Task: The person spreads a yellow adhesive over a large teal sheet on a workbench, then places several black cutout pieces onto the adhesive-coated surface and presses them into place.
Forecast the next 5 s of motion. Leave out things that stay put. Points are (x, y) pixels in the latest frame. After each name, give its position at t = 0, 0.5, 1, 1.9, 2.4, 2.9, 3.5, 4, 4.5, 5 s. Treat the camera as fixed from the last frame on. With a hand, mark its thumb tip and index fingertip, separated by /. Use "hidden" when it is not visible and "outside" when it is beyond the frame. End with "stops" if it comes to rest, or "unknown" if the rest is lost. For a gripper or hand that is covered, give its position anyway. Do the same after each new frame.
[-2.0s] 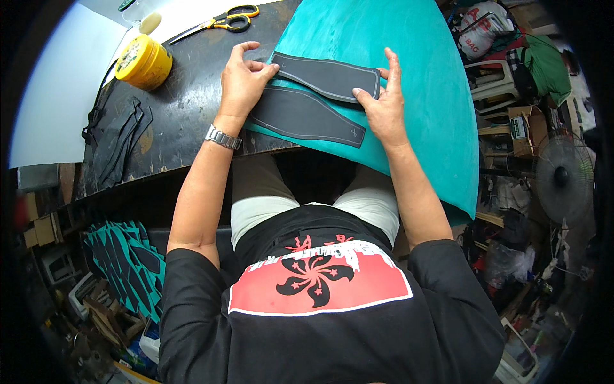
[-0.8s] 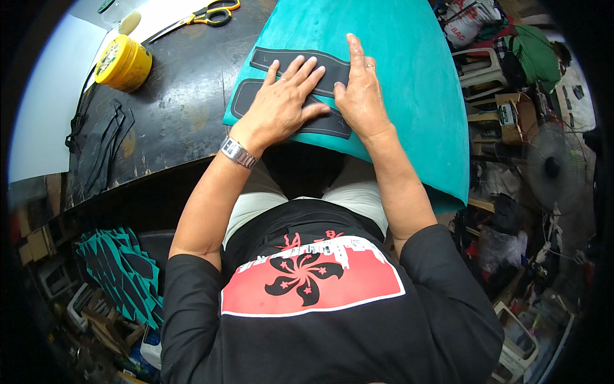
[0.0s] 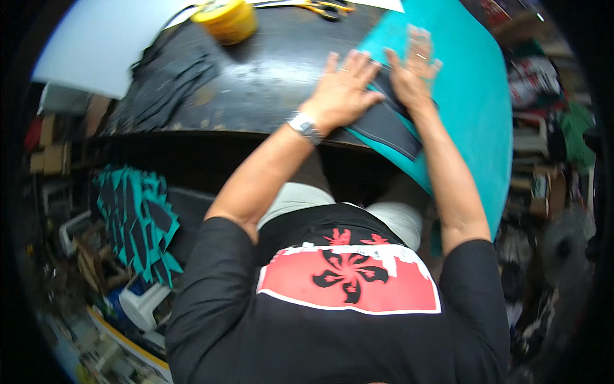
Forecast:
black cutout piece: hidden (179, 71) (104, 91) (431, 66) (444, 61) (443, 40) (418, 56) stops
left hand: (378, 97)/(375, 64) (184, 71)/(173, 62) (100, 89)/(101, 89) (375, 43)/(367, 28) (376, 52)/(369, 23) (414, 7)/outside (370, 43)/(363, 30) (372, 44)/(361, 22) stops
right hand: (380, 52)/(413, 27) (254, 75)/(243, 29) (194, 74)/(166, 48) (449, 86)/(490, 72) (464, 66)/(511, 54) (455, 62)/(466, 33) (441, 80)/(462, 57) (441, 78)/(462, 56) (438, 77)/(458, 54) (433, 79)/(456, 53)

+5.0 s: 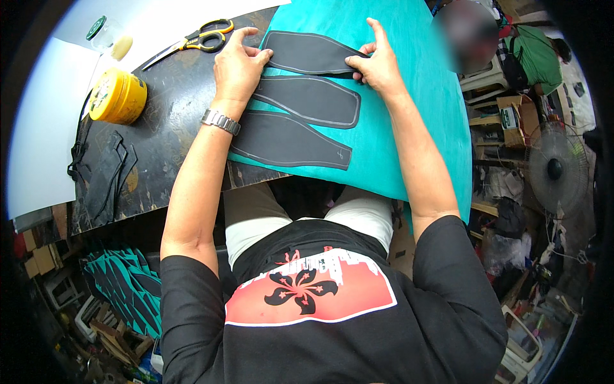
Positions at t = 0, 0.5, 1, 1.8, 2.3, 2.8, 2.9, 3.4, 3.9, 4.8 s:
large teal sheet: (372, 101) (372, 101) (372, 101) (372, 101) (372, 114) (354, 123) (358, 122) (334, 131) stops
black cutout piece: (311, 53) (313, 51) (311, 52) (320, 108) stops
left hand: (269, 52)/(255, 31) (270, 48)/(256, 28) (274, 48)/(273, 21) (329, 121)/(323, 78) (329, 146)/(324, 100) (328, 166)/(313, 121) (324, 165)/(308, 121) (302, 162)/(283, 123) (176, 165)/(164, 150) (230, 140)/(220, 105)
right hand: (349, 62)/(369, 22) (346, 59)/(370, 20) (357, 54)/(354, 8) (351, 20)/outside (333, 55)/(345, 23) (262, 72)/(274, 33) (263, 74)/(272, 34) (238, 54)/(244, 19) (226, 80)/(220, 30) (283, 84)/(291, 28)

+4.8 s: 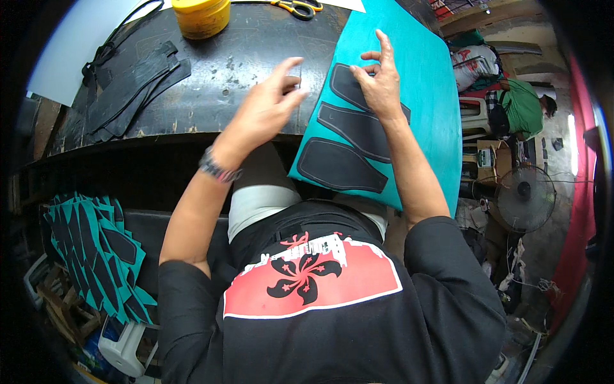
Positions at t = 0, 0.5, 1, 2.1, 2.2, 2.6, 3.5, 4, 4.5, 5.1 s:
large teal sheet: (398, 106) (398, 106) (423, 123) (420, 122) (420, 121) (423, 108) (422, 105) (420, 110) (416, 113) (395, 99)
black cutout piece: (363, 91) (363, 91) (363, 91) (386, 109) (386, 108) (383, 104) (389, 114) (387, 115) (388, 114) (365, 88)
left hand: (304, 91)/(301, 61) (338, 74)/(327, 54) (350, 76)/(344, 77) (357, 85)/(355, 86) (357, 85)/(355, 86) (351, 81)/(350, 80) (364, 87)/(364, 88) (362, 89)/(360, 89) (355, 98)/(351, 80) (338, 123)/(337, 104)
right hand: (351, 69)/(377, 32) (355, 87)/(390, 55) (358, 89)/(396, 63) (364, 93)/(398, 66) (365, 92)/(398, 66) (376, 78)/(378, 62) (371, 96)/(385, 71) (374, 97)/(387, 76) (358, 108)/(383, 67) (332, 51)/(335, 22)

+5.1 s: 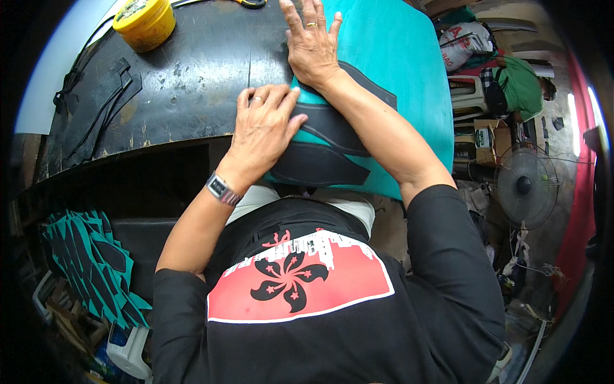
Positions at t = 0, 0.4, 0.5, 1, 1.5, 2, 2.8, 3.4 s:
black cutout piece: hidden hidden hidden (106, 90) (108, 96) (44, 125) (117, 45) (413, 11)
black cutout piece: hidden hidden hidden hidden hidden (62, 137) (129, 92) (175, 81)
left hand: (299, 115)/(297, 93) (255, 90)/(252, 82) (242, 90)/(239, 83) (100, 107)/(95, 96) (93, 103)/(91, 97) (37, 145)/(37, 130) (81, 81)/(84, 65) (193, 34)/(184, 14)
right hand: (292, 37)/(289, 5) (283, 36)/(296, 3) (269, 40)/(284, 3) (222, 48)/(220, 7) (119, 77)/(109, 35) (118, 95)/(93, 58) (192, 37)/outside (428, 6)/outside

